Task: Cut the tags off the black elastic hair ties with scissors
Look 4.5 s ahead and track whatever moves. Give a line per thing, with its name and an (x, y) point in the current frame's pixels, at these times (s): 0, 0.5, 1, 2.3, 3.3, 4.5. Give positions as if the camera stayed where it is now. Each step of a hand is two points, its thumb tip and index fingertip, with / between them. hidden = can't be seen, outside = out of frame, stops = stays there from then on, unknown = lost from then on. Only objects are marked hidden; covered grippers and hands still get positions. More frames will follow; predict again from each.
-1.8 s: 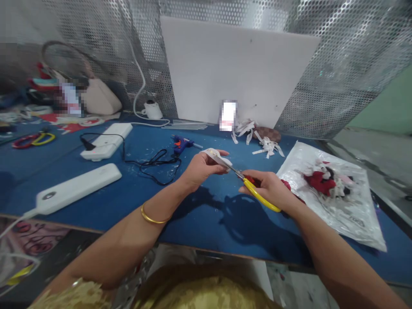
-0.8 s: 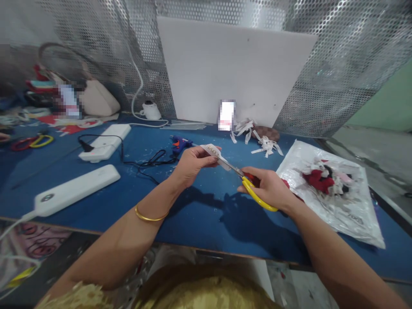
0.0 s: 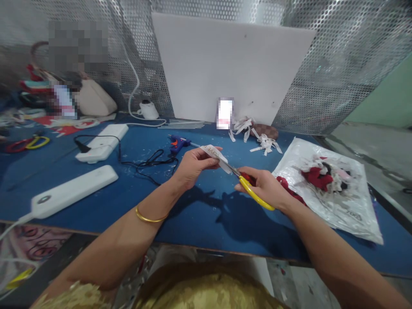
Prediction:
white ribbon strip: (216, 154) (216, 156) (211, 151) (207, 149) (203, 149) (213, 156)
left hand: (221, 160)/(222, 150) (224, 163)/(225, 152) (222, 160)/(224, 150) (218, 156)/(219, 149) (221, 162)/(222, 152) (225, 166)/(226, 158)

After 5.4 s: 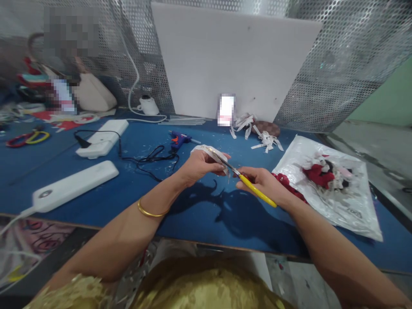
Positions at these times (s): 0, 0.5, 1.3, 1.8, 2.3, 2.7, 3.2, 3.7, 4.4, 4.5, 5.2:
white ribbon strip: (212, 153) (212, 144) (212, 149) (212, 150) (216, 154) (216, 154) (217, 151) (216, 153) (218, 156) (218, 156) (222, 158)
left hand: (229, 168)/(230, 159) (217, 151)/(220, 147) (220, 157)/(221, 149) (221, 159)/(223, 152) (223, 163)/(226, 155) (224, 165)/(227, 159) (216, 149)/(217, 148) (218, 152)/(219, 146) (220, 156)/(222, 150) stops

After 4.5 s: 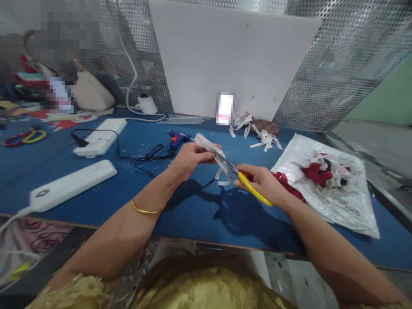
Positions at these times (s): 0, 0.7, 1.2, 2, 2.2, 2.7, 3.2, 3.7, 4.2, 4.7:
white ribbon strip: (216, 154) (220, 157) (218, 159) (218, 161) (217, 161) (219, 164) stops
left hand: (218, 155)/(220, 148) (219, 154)/(220, 151) (216, 149)/(216, 145) (217, 152)/(218, 148) (219, 155)/(220, 151) (219, 159)/(220, 156) (219, 154)/(220, 152) (217, 147)/(215, 148) (218, 152)/(216, 154) (217, 155)/(213, 160)

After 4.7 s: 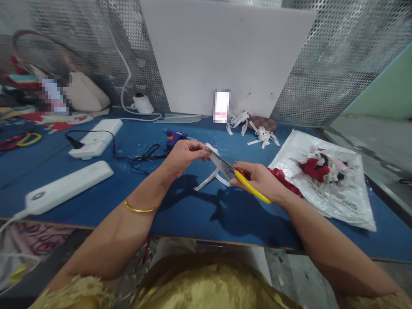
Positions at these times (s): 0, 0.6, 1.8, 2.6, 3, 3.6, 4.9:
scissors with yellow and red handles: (238, 175) (241, 174) (245, 162) (238, 163) (239, 167) (248, 176) (234, 171)
white ribbon strip: (215, 163) (216, 168) (211, 166) (213, 151) (215, 145) stops
right hand: (231, 183)/(235, 180) (231, 178)/(233, 182) (234, 163)/(238, 160) (243, 170)/(244, 160) (243, 170)/(246, 165) (305, 179)/(325, 160) unknown

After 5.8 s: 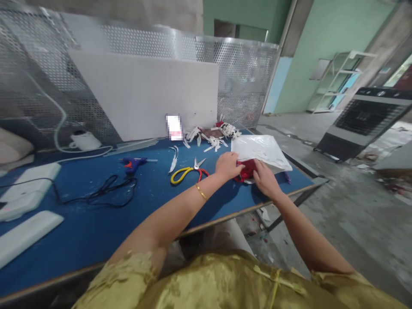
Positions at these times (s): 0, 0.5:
red fabric piece: (248, 170) (244, 158)
left hand: (242, 165)/(238, 159) (223, 142)/(223, 142)
right hand: (254, 170)/(251, 160) (261, 158)/(258, 150)

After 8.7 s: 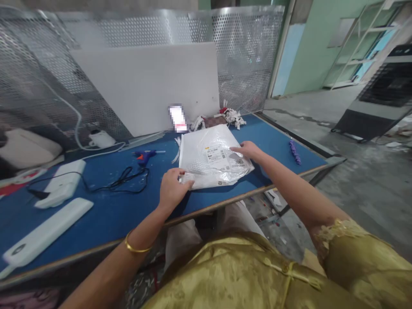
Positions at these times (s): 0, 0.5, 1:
white plastic mailer bag: (212, 156) (234, 136) (260, 142)
left hand: (191, 180)/(187, 175) (206, 164)/(202, 147) (235, 155)/(237, 148)
right hand: (231, 150)/(238, 148) (260, 140)/(262, 133) unknown

